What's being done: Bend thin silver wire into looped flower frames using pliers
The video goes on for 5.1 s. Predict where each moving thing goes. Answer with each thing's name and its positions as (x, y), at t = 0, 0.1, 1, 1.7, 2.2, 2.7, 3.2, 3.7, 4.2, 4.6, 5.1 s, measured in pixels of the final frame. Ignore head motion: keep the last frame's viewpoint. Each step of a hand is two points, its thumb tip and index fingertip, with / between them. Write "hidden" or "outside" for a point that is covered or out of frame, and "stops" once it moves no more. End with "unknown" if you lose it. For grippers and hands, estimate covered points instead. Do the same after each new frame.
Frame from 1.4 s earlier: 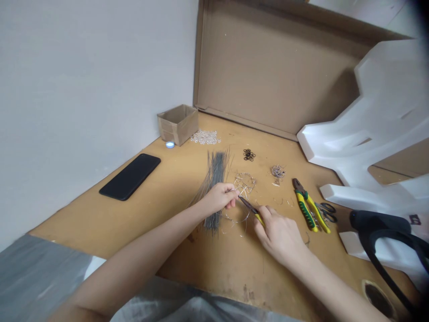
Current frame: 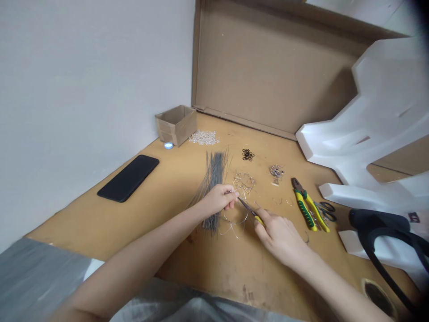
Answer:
yellow-handled needle-nose pliers: (253, 213) (255, 213) (265, 209) (264, 214) stops
looped silver wire frame: (236, 208) (237, 207) (246, 215) (242, 196) (242, 196) (240, 188) (259, 181) (263, 172) (265, 173) (267, 175) (265, 177)
left hand: (240, 194)/(235, 202) (239, 193)/(235, 201) (244, 195)/(239, 203) (240, 185)/(238, 189) (242, 188)/(243, 192) (233, 176)/(234, 183) (254, 170)/(249, 171) (256, 157)/(252, 160) (260, 158)/(255, 161) (262, 160)/(256, 163) (259, 155)/(256, 163)
right hand: (259, 221)/(255, 221) (261, 220)/(256, 221) (269, 214)/(266, 208) (253, 197)/(248, 193) (247, 188)/(245, 193) (254, 190)/(245, 184) (279, 178)/(268, 168) (287, 179)/(277, 166) (287, 177)/(283, 157) (285, 178)/(280, 159) (287, 182)/(279, 161)

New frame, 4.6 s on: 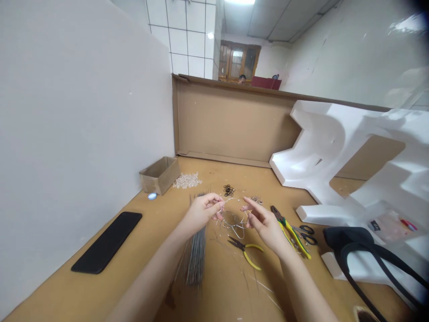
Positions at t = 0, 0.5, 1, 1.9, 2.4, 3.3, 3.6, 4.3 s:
left hand: (226, 204)/(224, 207) (224, 200)/(225, 205) (223, 202)/(228, 202) (222, 201)/(228, 200) (222, 201)/(229, 201) (228, 206)/(229, 200) (226, 205)/(228, 198) (220, 198)/(223, 193)

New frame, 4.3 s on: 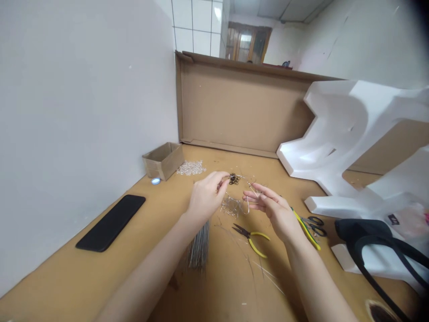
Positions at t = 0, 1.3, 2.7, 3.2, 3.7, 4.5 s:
looped silver wire frame: (238, 192) (245, 213) stops
left hand: (227, 180)/(230, 176) (242, 197)/(240, 199) (235, 195)/(234, 197) (233, 195)/(237, 189) (237, 204)/(241, 191) (243, 202)/(241, 189)
right hand: (260, 192)/(251, 183) (258, 194)/(251, 196) (261, 190)/(253, 192) (259, 192)/(251, 194) stops

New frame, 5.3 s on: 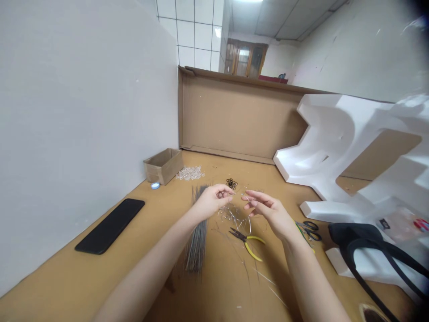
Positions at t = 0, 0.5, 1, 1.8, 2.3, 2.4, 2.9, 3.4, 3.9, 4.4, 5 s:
looped silver wire frame: (239, 211) (236, 198) (241, 194) (243, 189) (246, 191) (246, 191) (251, 196) (243, 206) (245, 214) (243, 213) (242, 222)
left hand: (233, 199)/(234, 195) (230, 190)/(227, 187) (233, 186)/(237, 188) (234, 199)/(236, 181) (236, 198)/(244, 186) (234, 199)/(242, 185) (234, 203)/(246, 192) (235, 193)/(240, 198) (238, 201)/(241, 208) (241, 204)/(242, 208) (244, 211)/(242, 214)
right hand: (252, 201)/(246, 192) (252, 197)/(252, 181) (253, 199)/(263, 178) (240, 206)/(257, 181) (244, 203)/(253, 181) (244, 204)/(251, 183) (247, 207)/(256, 181) (240, 215)/(249, 182) (256, 199)/(250, 200) (249, 203)/(251, 210) (249, 209)/(249, 216)

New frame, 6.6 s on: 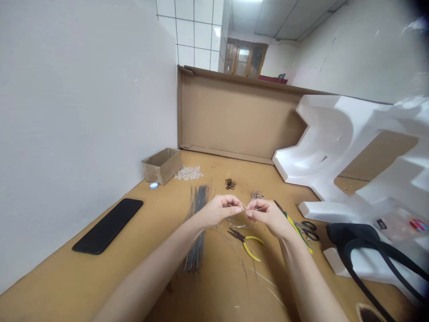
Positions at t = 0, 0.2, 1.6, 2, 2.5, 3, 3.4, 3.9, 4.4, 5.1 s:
looped silver wire frame: (242, 216) (243, 216) (241, 213) (241, 214) (242, 213) (238, 210) (233, 210) (234, 208) (235, 205) (254, 212)
left hand: (243, 210)/(242, 210) (244, 210)/(242, 210) (232, 203)/(234, 202) (233, 202)/(234, 204) (235, 202)/(239, 200) (231, 197)/(231, 201) (230, 192)/(230, 199) (230, 194)/(230, 193) (235, 195)/(239, 193) (258, 241)/(248, 186)
right hand: (246, 213)/(248, 213) (246, 213)/(247, 212) (249, 205)/(248, 207) (250, 207)/(249, 208) (253, 205)/(249, 206) (251, 202)/(246, 203) (247, 200)/(240, 203) (232, 213)/(246, 183) (231, 215)/(242, 186) (252, 202)/(242, 194)

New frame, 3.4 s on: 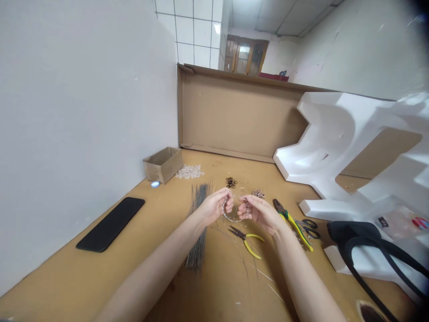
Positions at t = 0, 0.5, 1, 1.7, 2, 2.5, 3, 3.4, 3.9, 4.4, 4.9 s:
looped silver wire frame: (234, 208) (235, 206) (236, 204) (254, 210) (254, 210) (251, 210) (254, 207) (249, 206) (245, 201) (251, 202) (247, 202)
left hand: (230, 191)/(230, 198) (231, 192)/(231, 192) (235, 193)/(239, 191) (259, 238)/(248, 184) (254, 219)/(250, 188) (244, 212)/(253, 196) (249, 211)/(253, 201) (253, 209)/(250, 206) (244, 199)/(246, 201) (237, 195)/(238, 198) (234, 192)/(233, 193)
right hand: (248, 198)/(240, 201) (233, 211)/(247, 181) (232, 213)/(243, 184) (253, 200)/(243, 192) (258, 197)/(245, 192) (256, 197)/(242, 197) (256, 194)/(244, 186) (251, 196)/(244, 187) (250, 199)/(251, 181) (247, 216)/(256, 178) (243, 221)/(251, 181)

